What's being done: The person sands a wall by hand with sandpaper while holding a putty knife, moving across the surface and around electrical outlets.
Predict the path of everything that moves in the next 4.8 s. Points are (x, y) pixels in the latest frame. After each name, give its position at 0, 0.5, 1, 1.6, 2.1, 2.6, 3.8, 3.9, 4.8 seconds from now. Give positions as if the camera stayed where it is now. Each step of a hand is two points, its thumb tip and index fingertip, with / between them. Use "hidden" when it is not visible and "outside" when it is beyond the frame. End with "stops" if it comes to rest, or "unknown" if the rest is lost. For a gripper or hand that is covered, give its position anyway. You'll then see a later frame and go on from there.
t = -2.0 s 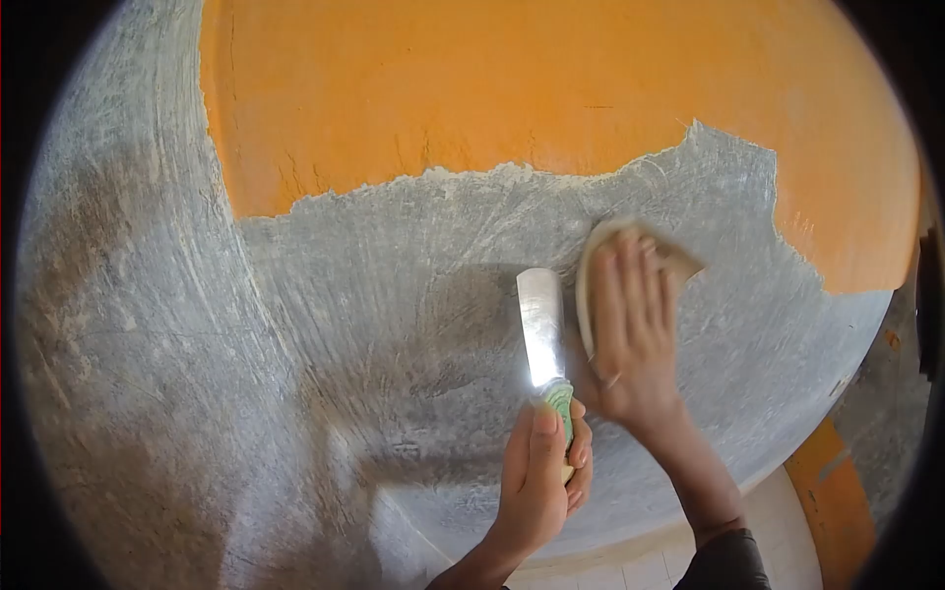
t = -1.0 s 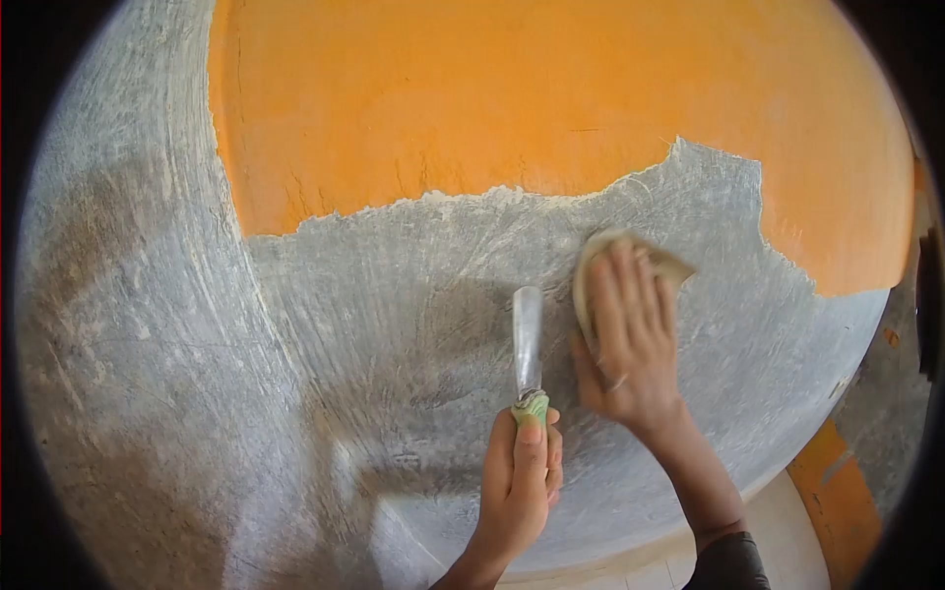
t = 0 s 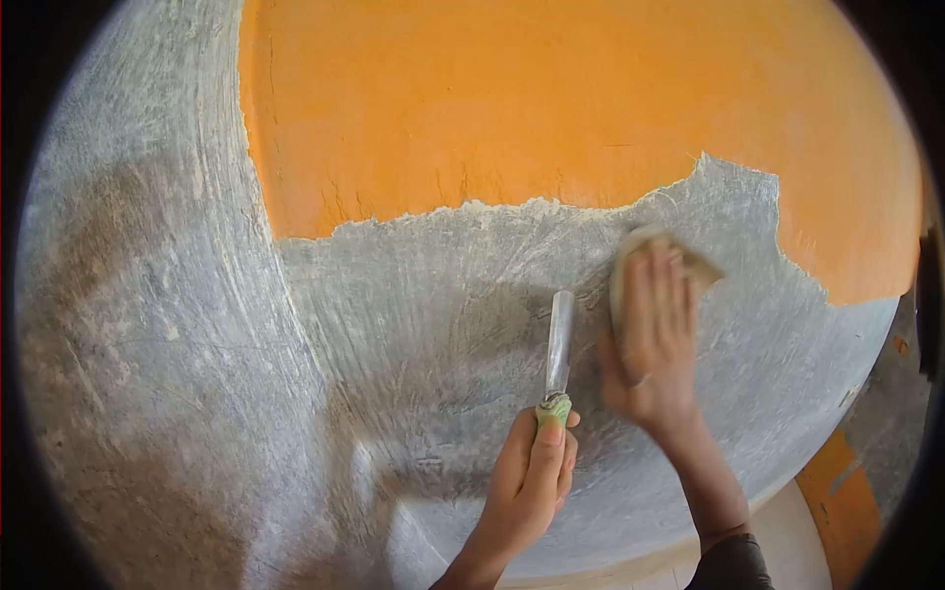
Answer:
putty knife with green handle: (557, 388) (500, 430) (487, 449) (466, 476) (489, 491) (523, 489) (611, 473) (615, 472) (570, 492)
sheet of sandpaper: (659, 277) (664, 253) (585, 344) (546, 458) (569, 472) (612, 462) (763, 320) (779, 280) (728, 277)
left hand: (548, 422)/(576, 423) (495, 462)/(521, 454) (478, 475)/(509, 467) (455, 494)/(485, 491) (481, 506)/(506, 506) (515, 504)/(537, 505) (607, 488)/(622, 491) (610, 489)/(625, 492) (565, 511)/(584, 510)
right hand: (617, 324)/(640, 255) (623, 312)/(640, 234) (549, 392)/(561, 327) (521, 479)/(526, 438) (528, 474)/(559, 439) (564, 471)/(606, 440) (723, 352)/(757, 297) (737, 320)/(770, 264) (689, 329)/(713, 253)

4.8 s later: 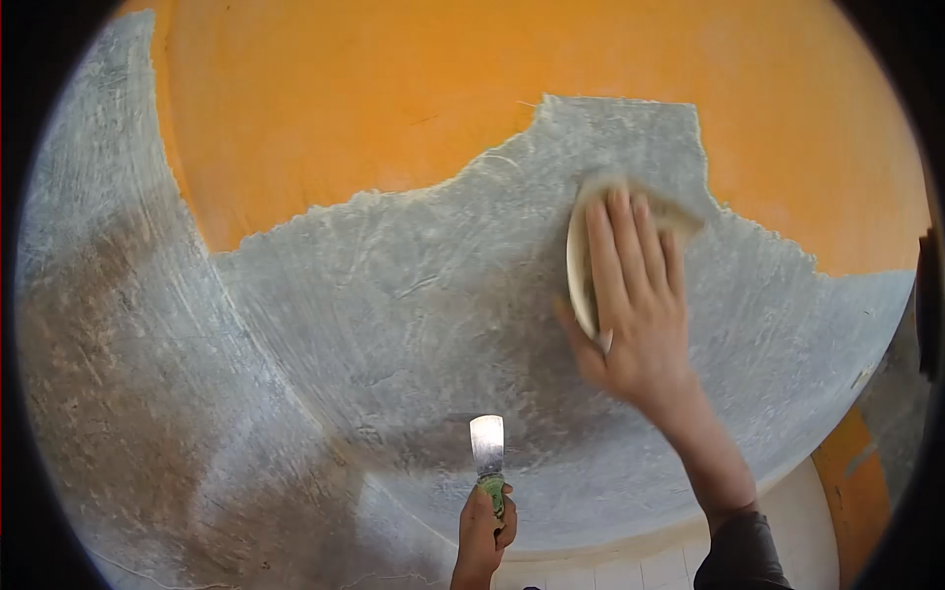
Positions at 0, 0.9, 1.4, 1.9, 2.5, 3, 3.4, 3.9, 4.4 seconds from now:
putty knife with green handle: (490, 471) (374, 468) (370, 471) (370, 471) (390, 473) (419, 473) (452, 475) (517, 477) (563, 471)
sheet of sandpaper: (623, 242) (367, 231) (397, 318) (444, 399) (486, 464) (520, 460) (592, 409) (662, 397) (678, 405)
left hand: (479, 489)/(508, 490) (366, 484)/(398, 486) (361, 485)/(392, 487) (362, 486)/(391, 486) (380, 487)/(409, 491) (404, 488)/(436, 493) (437, 490)/(467, 494) (509, 492)/(525, 500) (557, 487)/(571, 497)
right hand: (576, 306)/(593, 214) (371, 324)/(318, 246) (390, 367)/(361, 306) (421, 416)/(428, 373) (453, 470)/(482, 440) (479, 467)/(513, 442) (537, 421)/(590, 390) (602, 409)/(660, 377) (626, 419)/(676, 385)

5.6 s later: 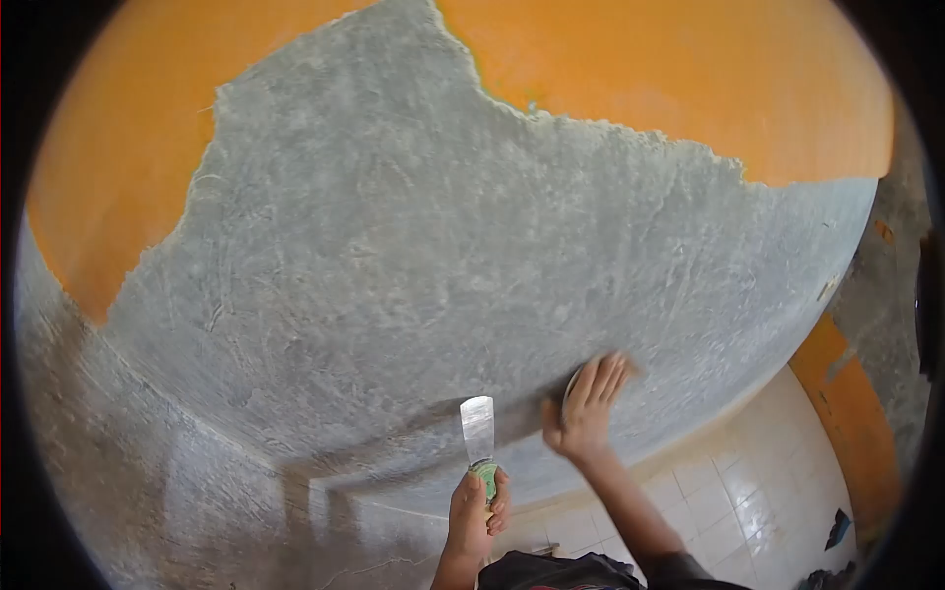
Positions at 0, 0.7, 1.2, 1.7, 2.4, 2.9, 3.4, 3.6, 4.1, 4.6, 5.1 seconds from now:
putty knife with green handle: (481, 456) (491, 454) (456, 463) (382, 475) (311, 488) (295, 484) (292, 484) (294, 485) (297, 482) (295, 484) (289, 480)
sheet of sandpaper: (596, 381) (690, 309) (614, 300) (503, 311) (386, 407) (359, 427) (357, 438) (331, 398) (330, 391) (330, 393) (341, 416)
left hand: (473, 475)/(505, 479) (479, 473)/(512, 479) (450, 482)/(486, 480) (373, 490)/(413, 483) (304, 503)/(336, 500) (289, 498)/(320, 502) (286, 498)/(316, 503) (292, 498)/(315, 502) (294, 497)/(320, 502) (292, 498)/(319, 500) (287, 497)/(312, 502)
right hand: (553, 399)/(595, 356) (629, 328)/(690, 284) (540, 337)/(603, 270) (436, 365)/(473, 293) (356, 426)/(369, 386) (345, 437)/(344, 407) (339, 446)/(345, 409) (308, 424)/(311, 382) (308, 420)/(311, 377) (312, 416)/(307, 376) (325, 437)/(322, 402)

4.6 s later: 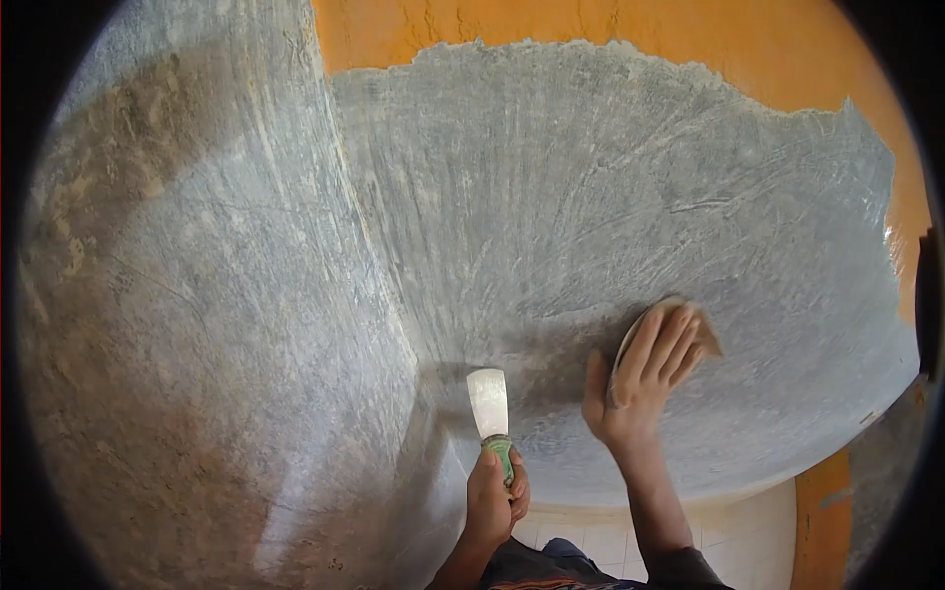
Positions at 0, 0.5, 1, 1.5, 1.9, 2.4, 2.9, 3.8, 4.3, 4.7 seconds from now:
putty knife with green handle: (493, 432) (497, 427) (505, 421) (507, 427) (506, 427) (483, 433) (465, 436) (469, 440) (474, 444) (476, 447)
sheet of sandpaper: (663, 341) (630, 368) (615, 383) (618, 380) (605, 379) (588, 383) (562, 345) (439, 307) (436, 299) (439, 307)
left hand: (486, 450)/(518, 459) (487, 449)/(520, 461) (496, 444)/(530, 455) (496, 447)/(534, 460) (496, 445)/(534, 459) (472, 450)/(510, 460) (456, 451)/(492, 460) (461, 456)/(496, 465) stops
right hand: (592, 358)/(652, 314) (574, 386)/(619, 346) (562, 395)/(602, 356) (567, 394)/(614, 356) (558, 397)/(588, 358) (549, 399)/(571, 357) (536, 388)/(523, 320) (437, 348)/(398, 290) (416, 345)/(393, 272) (421, 368)/(394, 298)

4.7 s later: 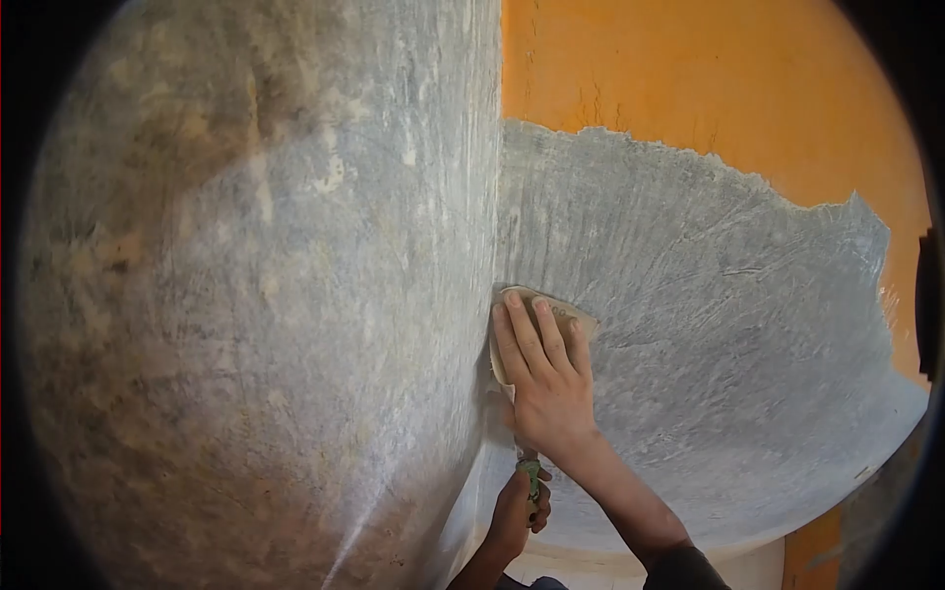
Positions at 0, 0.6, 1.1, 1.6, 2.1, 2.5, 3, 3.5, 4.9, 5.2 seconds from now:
putty knife with green handle: (527, 462) (531, 460) (533, 459) (566, 458) (616, 461) (665, 465) (696, 469) (711, 470) (689, 482) (673, 473)
sheet of sandpaper: (539, 329) (603, 364) (705, 358) (776, 365) (811, 374) (784, 410) (822, 401) (817, 411) (772, 415) (766, 414)
left hand: (520, 469)/(547, 479) (523, 471)/(550, 482) (527, 471)/(551, 480) (559, 468)/(578, 479) (608, 471)/(623, 481) (660, 478)/(668, 485) (691, 478)/(696, 486) (710, 481)/(710, 484) (683, 499)/(693, 510) (664, 487)/(678, 502)
right hand: (511, 380)/(505, 315) (579, 390)/(581, 341) (664, 366)/(699, 327) (734, 369)/(774, 339) (766, 373)/(810, 352) (746, 413)/(788, 390) (790, 402)/(826, 384) (786, 413)/(822, 393) (731, 419)/(773, 397) (726, 415)/(770, 389)

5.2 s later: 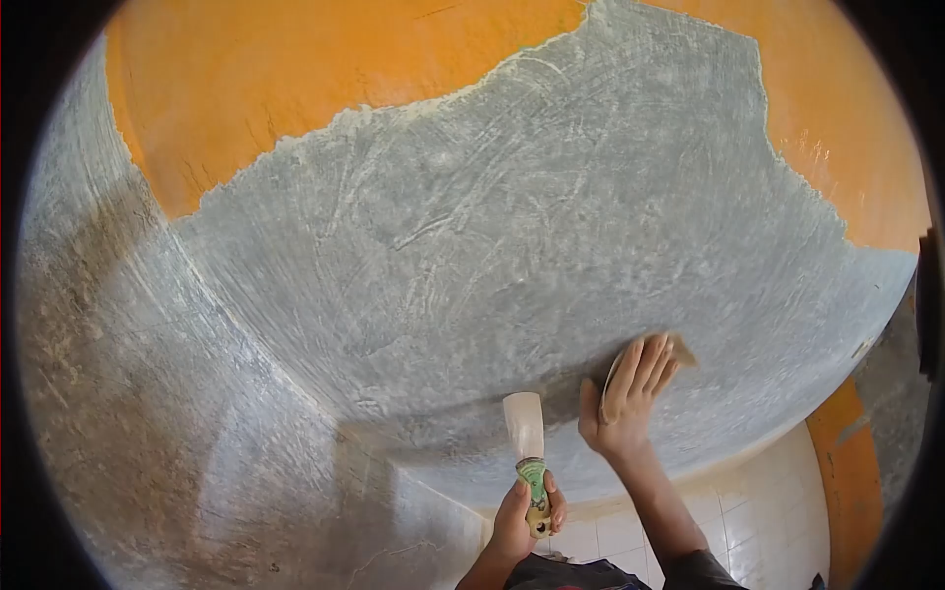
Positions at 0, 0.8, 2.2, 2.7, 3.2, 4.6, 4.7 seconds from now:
putty knife with green handle: (530, 459) (477, 456) (523, 458) (554, 460) (575, 449) (605, 438) (597, 441)
sheet of sandpaper: (644, 366) (560, 376) (618, 371) (667, 356) (673, 373) (690, 319) (683, 331)
left hand: (517, 479)/(551, 489) (461, 475)/(496, 486) (508, 478)/(542, 488) (540, 482)/(573, 491) (564, 472)/(593, 480) (597, 462)/(624, 465) (586, 465)/(615, 467)
right hand: (586, 378)/(639, 334) (506, 386)/(546, 341) (564, 393)/(604, 349) (605, 378)/(648, 333) (623, 384)/(670, 345) (642, 348)/(671, 289) (634, 367)/(663, 309)

